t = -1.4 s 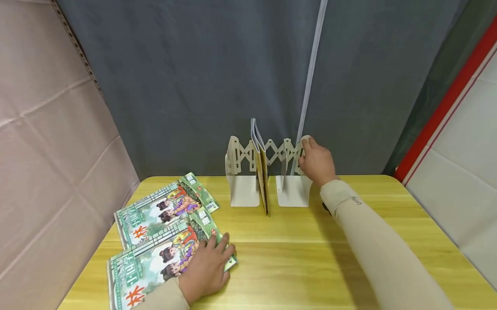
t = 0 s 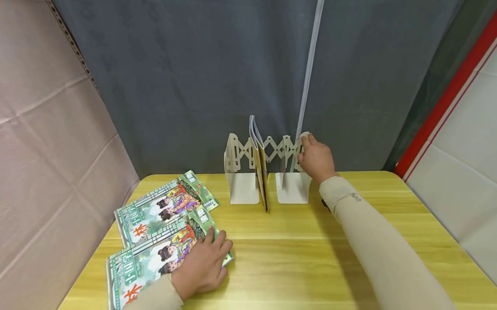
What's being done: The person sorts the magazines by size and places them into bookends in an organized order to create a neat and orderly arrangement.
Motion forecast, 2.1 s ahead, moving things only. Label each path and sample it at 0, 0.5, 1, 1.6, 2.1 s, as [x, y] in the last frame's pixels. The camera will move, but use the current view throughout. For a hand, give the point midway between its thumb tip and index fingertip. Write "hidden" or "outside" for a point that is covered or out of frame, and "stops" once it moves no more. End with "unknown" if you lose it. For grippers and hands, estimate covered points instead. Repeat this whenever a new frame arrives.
left hand: [225, 257] [218, 252] [215, 249] [214, 241] unknown

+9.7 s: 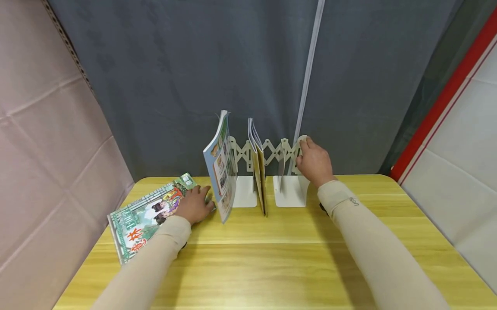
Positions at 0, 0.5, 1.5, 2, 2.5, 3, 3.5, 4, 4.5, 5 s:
green illustrated magazine: [158, 214] [158, 214] [159, 214] [159, 214] [158, 213] [158, 214] [158, 214] [160, 212] [161, 207] [162, 196]
left hand: [209, 194] [213, 201] [212, 204] [210, 202] [209, 202] [209, 203] [208, 202] [207, 200] [204, 197] [193, 193]

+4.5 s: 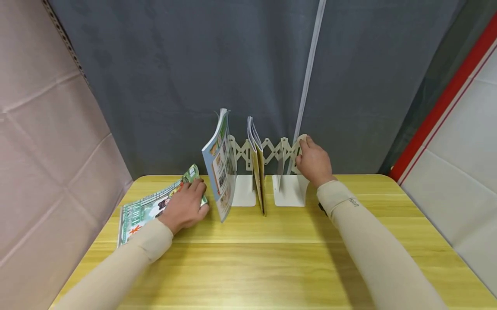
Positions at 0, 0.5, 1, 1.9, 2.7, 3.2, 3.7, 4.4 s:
green illustrated magazine: [159, 206] [160, 194] [174, 191] [160, 200] [166, 215] [170, 222] [177, 230] [208, 228]
left hand: [203, 196] [192, 192] [176, 191] [149, 200] [140, 217] [133, 240] [135, 258] [176, 247]

